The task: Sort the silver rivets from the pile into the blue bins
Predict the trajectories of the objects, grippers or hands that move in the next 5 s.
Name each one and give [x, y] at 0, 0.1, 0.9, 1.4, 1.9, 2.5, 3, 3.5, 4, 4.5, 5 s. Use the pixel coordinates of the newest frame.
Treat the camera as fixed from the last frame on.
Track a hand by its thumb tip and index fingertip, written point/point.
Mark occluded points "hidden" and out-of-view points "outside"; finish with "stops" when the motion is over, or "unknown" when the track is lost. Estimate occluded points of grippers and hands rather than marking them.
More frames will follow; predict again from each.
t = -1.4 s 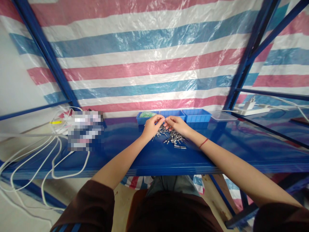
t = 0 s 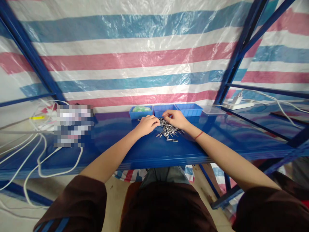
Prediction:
silver rivet: hidden [159, 119] [159, 116] [162, 109] hidden hidden hidden hidden hidden hidden hidden
silver rivet: hidden hidden hidden hidden hidden [159, 120] [159, 117] [160, 114] [161, 111] hidden hidden
left hand: [159, 123]/[159, 125] [158, 119]/[159, 121] [160, 118]/[160, 118] [157, 116]/[156, 109] [156, 126]/[157, 127] [156, 121]/[158, 122] [159, 117]/[158, 116] [158, 116]/[158, 115] [158, 119]/[158, 114] [158, 125]/[159, 125] [156, 122]/[156, 123]
right hand: [165, 118]/[162, 118] [161, 120]/[159, 118] [159, 117]/[158, 117] [164, 110]/[163, 112] [167, 113]/[166, 114] [161, 123]/[160, 123] [159, 119]/[157, 122] [161, 116]/[160, 115] [162, 109]/[165, 114] [163, 116]/[164, 119] [160, 123]/[158, 122]

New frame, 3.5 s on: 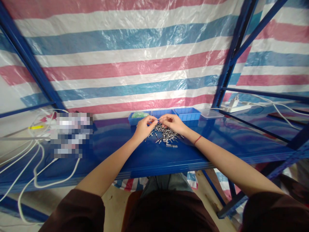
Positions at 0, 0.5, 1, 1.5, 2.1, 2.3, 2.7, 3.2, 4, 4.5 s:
left hand: [157, 122]/[157, 121] [157, 125]/[157, 119] [157, 130]/[158, 131] [155, 127]/[155, 129] [156, 123]/[158, 122] [157, 124]/[158, 123] [155, 122]/[154, 120] [159, 132]/[160, 132] [154, 122]/[156, 121] [157, 124]/[159, 124]
right hand: [159, 121]/[159, 121] [161, 115]/[163, 119] [162, 121]/[163, 124] [159, 128]/[157, 127] [156, 121]/[157, 121] [156, 122]/[156, 121] [159, 120]/[158, 121] [170, 113]/[169, 113] [156, 125]/[155, 124] [157, 122]/[157, 122]

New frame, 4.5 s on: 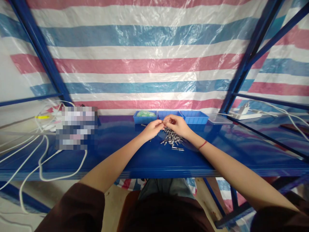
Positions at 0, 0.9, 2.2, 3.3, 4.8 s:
left hand: [164, 124]/[166, 125] [169, 135]/[172, 135] [165, 136]/[169, 135] [164, 134]/[163, 136] [162, 127]/[162, 132]
right hand: [164, 122]/[164, 123] [173, 116]/[172, 114] [168, 126]/[167, 129] [172, 134]/[169, 135] [164, 127]/[162, 128]

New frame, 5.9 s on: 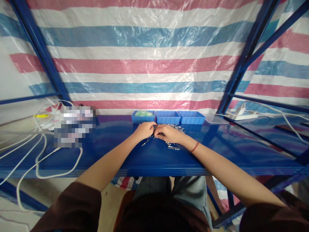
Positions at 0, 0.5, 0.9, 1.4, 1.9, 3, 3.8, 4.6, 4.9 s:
left hand: [152, 127]/[158, 126] [154, 127]/[159, 127] [159, 129]/[159, 131] [159, 123]/[159, 126] [161, 125]/[159, 126] [160, 133]/[161, 132] [161, 123]/[160, 123] [156, 122]/[159, 120] [158, 129]/[160, 130]
right hand: [158, 136]/[156, 139] [160, 131]/[157, 132] [162, 129]/[159, 127] [160, 123]/[160, 124] [160, 122]/[158, 122] [165, 132]/[164, 134] [161, 123]/[160, 123] [163, 118]/[161, 118] [174, 114]/[171, 110]

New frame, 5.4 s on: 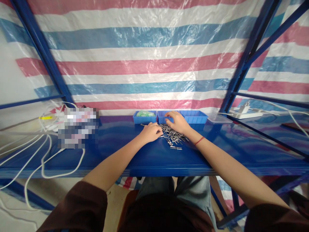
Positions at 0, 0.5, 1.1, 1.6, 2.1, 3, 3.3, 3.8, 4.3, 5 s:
left hand: [163, 133]/[162, 134] [161, 122]/[162, 124] [162, 121]/[162, 123] [163, 123]/[164, 124] [161, 121]/[160, 120] [161, 128]/[164, 128] [161, 131]/[165, 131] [161, 132]/[161, 132] [161, 127]/[161, 130] [163, 124]/[163, 124]
right hand: [168, 119]/[165, 117] [163, 123]/[161, 122] [162, 120]/[162, 119] [162, 120]/[161, 121] [164, 119]/[161, 119] [171, 115]/[169, 116] [171, 138]/[169, 140] [165, 134]/[165, 136] [163, 125]/[162, 126] [162, 122]/[160, 122]

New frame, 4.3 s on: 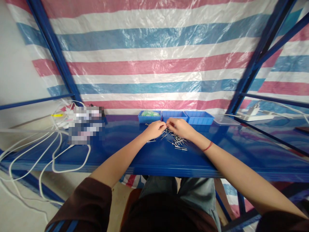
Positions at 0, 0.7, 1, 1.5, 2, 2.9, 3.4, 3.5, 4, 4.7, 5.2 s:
silver rivet: hidden hidden hidden hidden hidden [168, 125] [168, 121] [167, 121] [166, 118] [175, 112] hidden
left hand: [166, 127]/[166, 130] [168, 124]/[168, 124] [166, 122]/[165, 118] [166, 131]/[169, 130] [166, 131]/[169, 129] [168, 130]/[168, 129] [169, 124]/[169, 126] [169, 123]/[168, 126] [167, 121]/[168, 121] [164, 123]/[166, 123] [166, 130]/[169, 130]
right hand: [168, 125]/[167, 126] [168, 122]/[165, 122] [170, 119]/[169, 120] [173, 121]/[172, 123] [174, 134]/[172, 135] [168, 125]/[169, 126] [167, 120]/[169, 120] [167, 120]/[168, 120] [169, 120]/[168, 121] [175, 111]/[177, 114] [180, 137]/[175, 139]

